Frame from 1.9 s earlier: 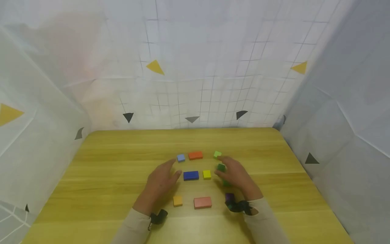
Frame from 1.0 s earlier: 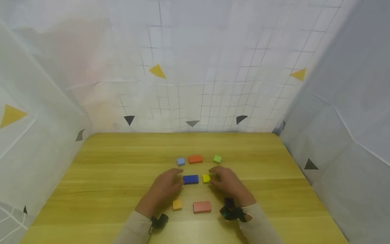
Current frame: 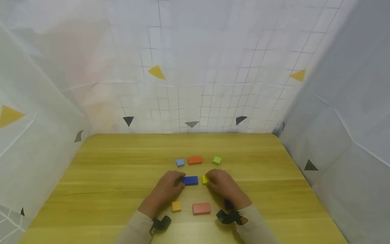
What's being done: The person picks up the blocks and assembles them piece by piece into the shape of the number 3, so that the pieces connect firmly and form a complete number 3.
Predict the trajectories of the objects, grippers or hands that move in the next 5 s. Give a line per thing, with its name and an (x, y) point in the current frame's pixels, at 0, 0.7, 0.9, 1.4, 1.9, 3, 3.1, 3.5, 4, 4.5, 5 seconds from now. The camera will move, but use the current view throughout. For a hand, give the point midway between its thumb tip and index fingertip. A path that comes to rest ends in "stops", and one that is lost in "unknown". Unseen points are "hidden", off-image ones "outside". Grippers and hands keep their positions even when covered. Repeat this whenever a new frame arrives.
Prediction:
right hand: (211, 181) (209, 180) (209, 180) (209, 181) (211, 177) (223, 172) (223, 173) (224, 174) (223, 174) (219, 174) (217, 174)

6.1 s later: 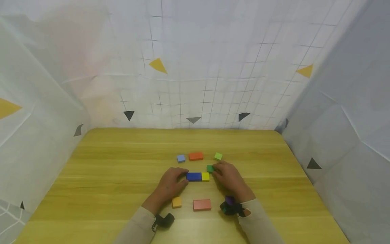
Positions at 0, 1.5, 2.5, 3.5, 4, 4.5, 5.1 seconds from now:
right hand: (216, 171) (215, 171) (215, 171) (215, 171) (220, 173) (222, 175) (226, 178)

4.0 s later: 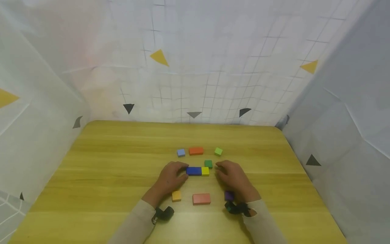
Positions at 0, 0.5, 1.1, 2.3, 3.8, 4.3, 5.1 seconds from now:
green square block: hidden hidden hidden (226, 178) (220, 179) (217, 179) (214, 179)
right hand: (220, 168) (222, 170) (226, 173) (231, 179) (226, 180) (223, 180) (220, 181)

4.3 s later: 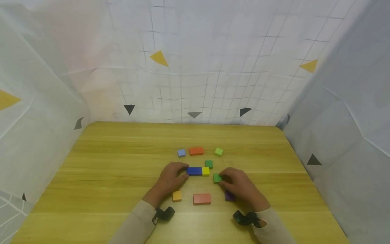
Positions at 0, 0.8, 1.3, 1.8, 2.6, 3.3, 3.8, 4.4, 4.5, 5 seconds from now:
right hand: (223, 180) (220, 181) (218, 181) (216, 182) (216, 181) (217, 179) (220, 180) (223, 183) (224, 184) (228, 189)

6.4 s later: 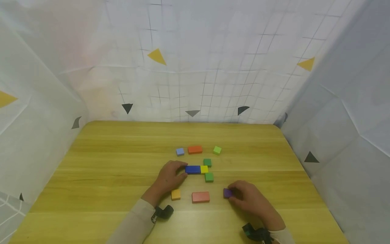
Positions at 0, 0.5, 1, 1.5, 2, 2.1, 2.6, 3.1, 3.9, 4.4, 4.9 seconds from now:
purple square block: (227, 193) (222, 192) (221, 191) (216, 192) (215, 191) (215, 191) (214, 191) (213, 191) (211, 190) stops
right hand: (232, 195) (227, 194) (225, 193) (221, 194) (220, 194) (220, 193) (220, 194) (218, 194) (216, 192) stops

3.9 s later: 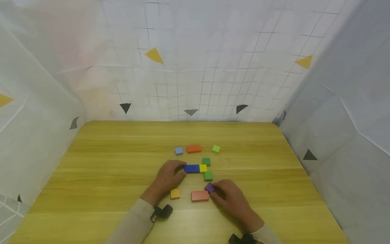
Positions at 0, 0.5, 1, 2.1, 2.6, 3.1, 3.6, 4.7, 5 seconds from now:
left hand: (190, 168) (190, 168) (190, 168) (190, 168) (190, 168) (189, 168) (184, 176) (190, 188) (192, 191)

